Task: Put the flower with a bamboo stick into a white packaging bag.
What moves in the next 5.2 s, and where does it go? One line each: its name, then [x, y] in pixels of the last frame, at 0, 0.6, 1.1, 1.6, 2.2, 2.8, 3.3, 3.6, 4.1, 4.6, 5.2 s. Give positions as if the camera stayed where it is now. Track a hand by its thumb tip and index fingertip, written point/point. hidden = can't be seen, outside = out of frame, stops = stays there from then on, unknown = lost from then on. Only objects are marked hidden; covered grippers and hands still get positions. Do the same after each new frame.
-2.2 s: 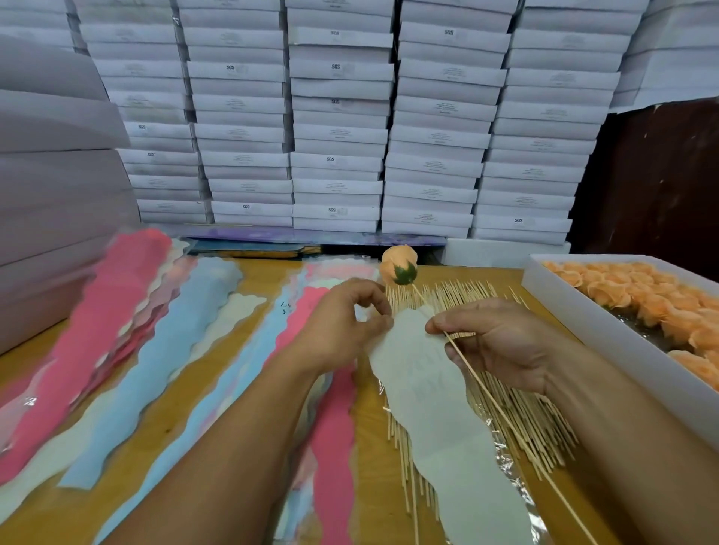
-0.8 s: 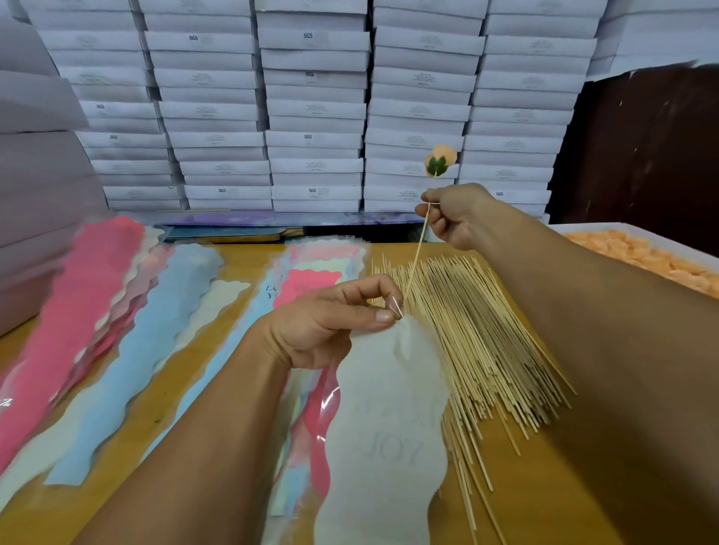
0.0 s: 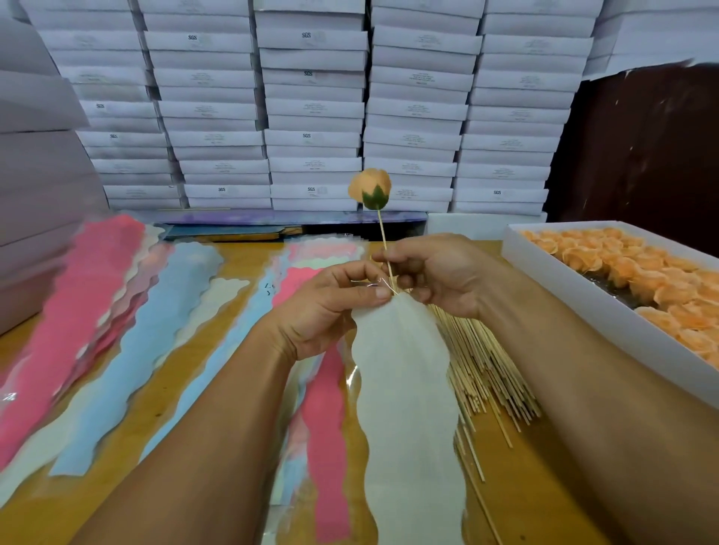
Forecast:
orange flower on a bamboo stick: [371, 189] [399, 225] [408, 260] [403, 271] hidden hidden hidden [386, 232] [392, 165] [226, 123] [162, 232]
white wavy packaging bag: [409, 421] [401, 425] [405, 425] [389, 414] [394, 409] [402, 389] [413, 386] [400, 372] [396, 331] [286, 229] [122, 339]
left hand: [389, 295]/[390, 287] [394, 302]/[393, 296] [405, 301]/[399, 293] [395, 280]/[386, 281] [375, 257]/[365, 264] [350, 237]/[343, 243] [365, 227]/[344, 205] [362, 264]/[341, 299] [390, 264]/[379, 255] [259, 188]/[250, 186] [148, 287]/[125, 281]
right hand: [383, 258]/[373, 262] [407, 238]/[385, 255] [408, 249]/[395, 261] [406, 235]/[390, 272] [380, 286]/[376, 293] [379, 326]/[380, 338] [384, 328]/[383, 331] [382, 315]/[380, 316] [419, 241]/[407, 283] [350, 336]/[369, 353] [350, 346]/[362, 365]

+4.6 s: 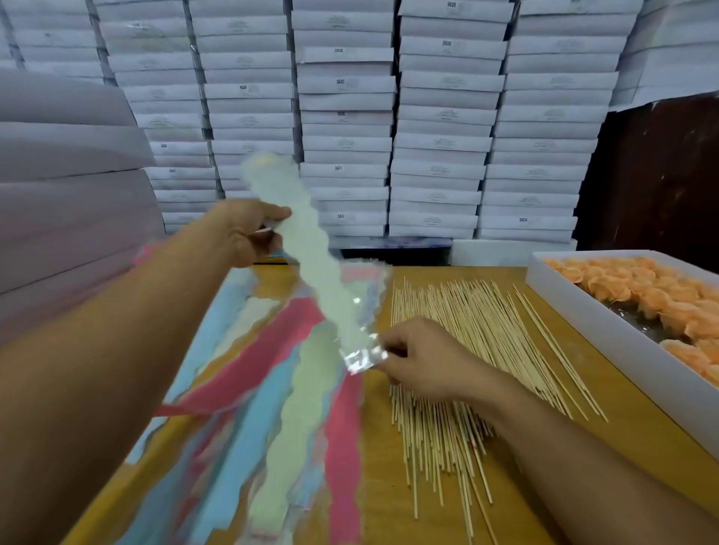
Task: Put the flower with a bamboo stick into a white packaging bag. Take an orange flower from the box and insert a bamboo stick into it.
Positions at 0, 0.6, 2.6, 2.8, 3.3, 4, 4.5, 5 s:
orange flower on a bamboo stick: [267, 165] [209, 256] [223, 264] [223, 264] hidden hidden hidden hidden
white wavy packaging bag: [313, 256] [171, 347] [207, 296] stops
left hand: [292, 218]/[285, 217] [194, 303]/[176, 297] [458, 294]/[454, 282] [453, 320]/[447, 306] [459, 337]/[454, 318] [459, 324]/[453, 321] [461, 322]/[455, 319] [476, 309]/[453, 293]
right hand: [368, 355]/[385, 372] [368, 364]/[378, 382] [476, 331]/[471, 340] [459, 315]/[455, 320] [458, 310]/[452, 318] [615, 290]/[630, 286] [596, 291]/[606, 290] [563, 238]/[567, 248]

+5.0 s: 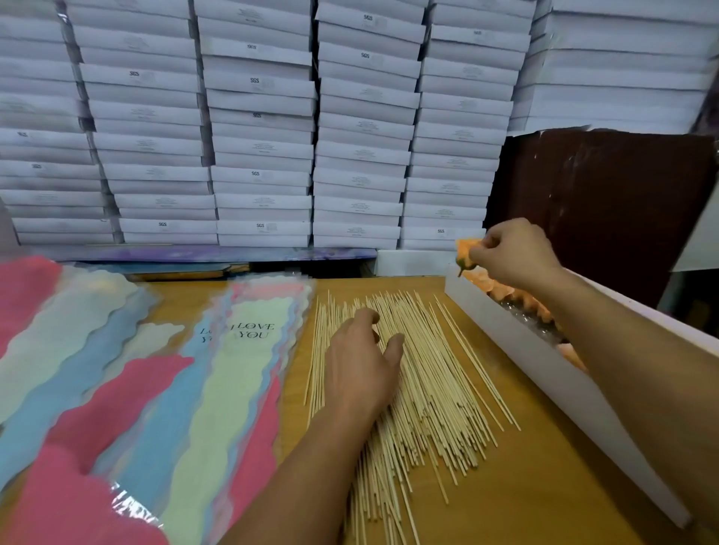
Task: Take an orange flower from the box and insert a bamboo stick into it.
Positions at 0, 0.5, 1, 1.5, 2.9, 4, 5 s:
orange flower head: [467, 254] [356, 307] [340, 304] [335, 301] [312, 282] [313, 280] [310, 262]
bamboo stick: hidden hidden hidden [406, 383] [434, 425] [445, 432] [437, 427]
left hand: [399, 328]/[377, 311] [374, 305]/[372, 309] [357, 298]/[344, 298] [350, 296]/[350, 305] [304, 269]/[320, 281] [304, 264]/[316, 277] [316, 252]/[309, 264]
right hand: [476, 253]/[480, 262] [399, 290]/[398, 311] [392, 339]/[399, 337] [395, 321]/[389, 322] [348, 324]/[321, 290] [351, 323]/[324, 286] [351, 317]/[331, 287]

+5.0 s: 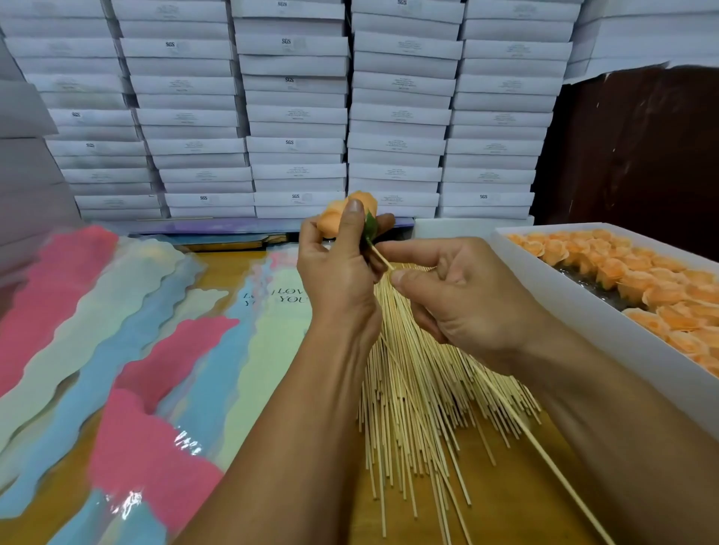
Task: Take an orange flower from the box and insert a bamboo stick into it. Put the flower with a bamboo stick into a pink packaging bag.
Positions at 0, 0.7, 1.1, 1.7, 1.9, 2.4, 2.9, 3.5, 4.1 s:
orange flower head: [351, 216] [380, 226] [381, 227] [374, 234] [390, 221] [383, 216] [404, 228] [374, 229] [389, 249]
bamboo stick: [489, 384] [504, 366] [508, 372] [491, 378] [467, 373] [419, 372] [487, 380] [475, 378] [480, 387]
pink wavy LOVE YOU packaging bag: [133, 421] [133, 421] [169, 369] [243, 333] [312, 380] [347, 380] [423, 387] [386, 399] [410, 423]
left hand: [356, 206]/[350, 218] [273, 279]/[269, 272] [215, 333]/[198, 273] [295, 265]/[298, 267] [331, 250]/[345, 247] [366, 251]/[354, 232] [333, 240]/[366, 298] [346, 282]/[347, 273] [362, 313]/[337, 256]
right hand: [395, 271]/[373, 241] [417, 267]/[404, 279] [420, 269]/[404, 280] [410, 278]/[397, 290] [411, 278]/[399, 287] [386, 285]/[370, 295] [422, 286]/[418, 295] [409, 292]/[401, 302] [412, 292]/[405, 306]

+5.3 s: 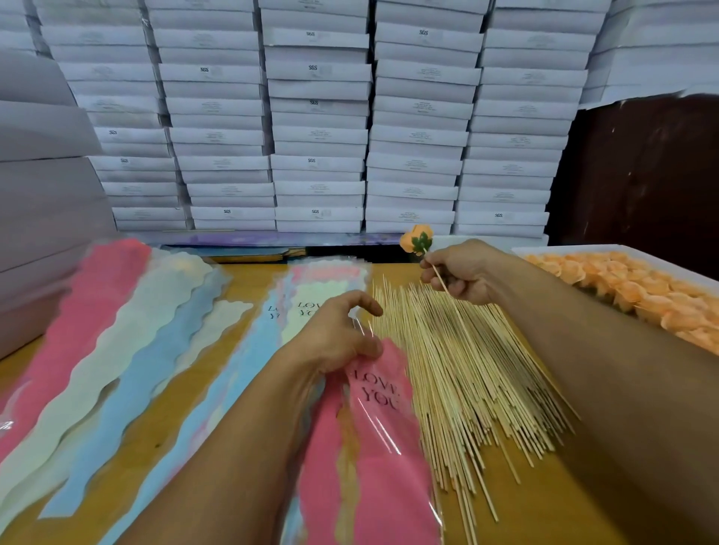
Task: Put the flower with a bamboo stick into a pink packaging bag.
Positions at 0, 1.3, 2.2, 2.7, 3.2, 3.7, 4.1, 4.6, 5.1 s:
orange flower head: [417, 239] [427, 234] [438, 218] [469, 188] [463, 199] [468, 165] [424, 185] [385, 222] [404, 251]
bamboo stick: [463, 320] [450, 312] [418, 306] [436, 287] [434, 293] [434, 270] [423, 296] [405, 345] [409, 376]
pink wavy LOVE YOU packaging bag: [390, 449] [394, 473] [401, 477] [397, 476] [378, 468] [368, 473] [400, 461] [429, 441] [413, 454]
left hand: [377, 353]/[379, 318] [401, 361]/[401, 359] [401, 357]/[398, 355] [402, 356]/[406, 357] [401, 346]/[406, 349] [397, 341]/[393, 358] [394, 324]/[403, 346] [388, 301]/[385, 319] [391, 305]/[389, 315]
right hand: [427, 258]/[423, 268] [432, 250]/[426, 256] [434, 249]/[429, 251] [461, 227]/[456, 229] [457, 234]/[454, 237] [458, 209]/[451, 212] [424, 221]/[421, 228] [386, 275]/[378, 280] [395, 280]/[383, 292]

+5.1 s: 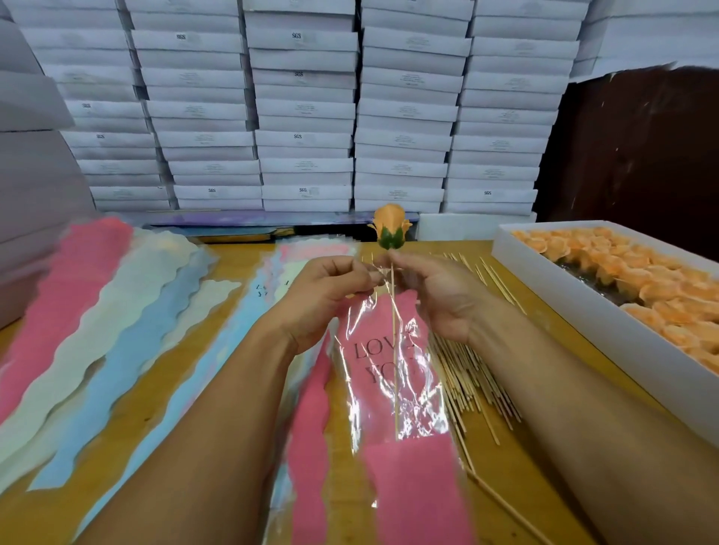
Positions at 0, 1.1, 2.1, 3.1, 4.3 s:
orange flower head: [390, 225] [393, 260] [383, 310] [369, 271] [373, 223]
bamboo stick: [395, 348] [360, 406] [346, 444] [368, 419] [398, 375]
pink wavy LOVE YOU packaging bag: [399, 421] [400, 419] [397, 426] [417, 393] [442, 380]
left hand: [377, 279]/[375, 289] [395, 282]/[386, 290] [388, 268]/[377, 274] [343, 242]/[322, 253] [391, 298]/[392, 297]
right hand: [381, 254]/[369, 267] [405, 254]/[397, 252] [404, 244]/[387, 276] [378, 338]/[370, 334] [393, 273]/[390, 281]

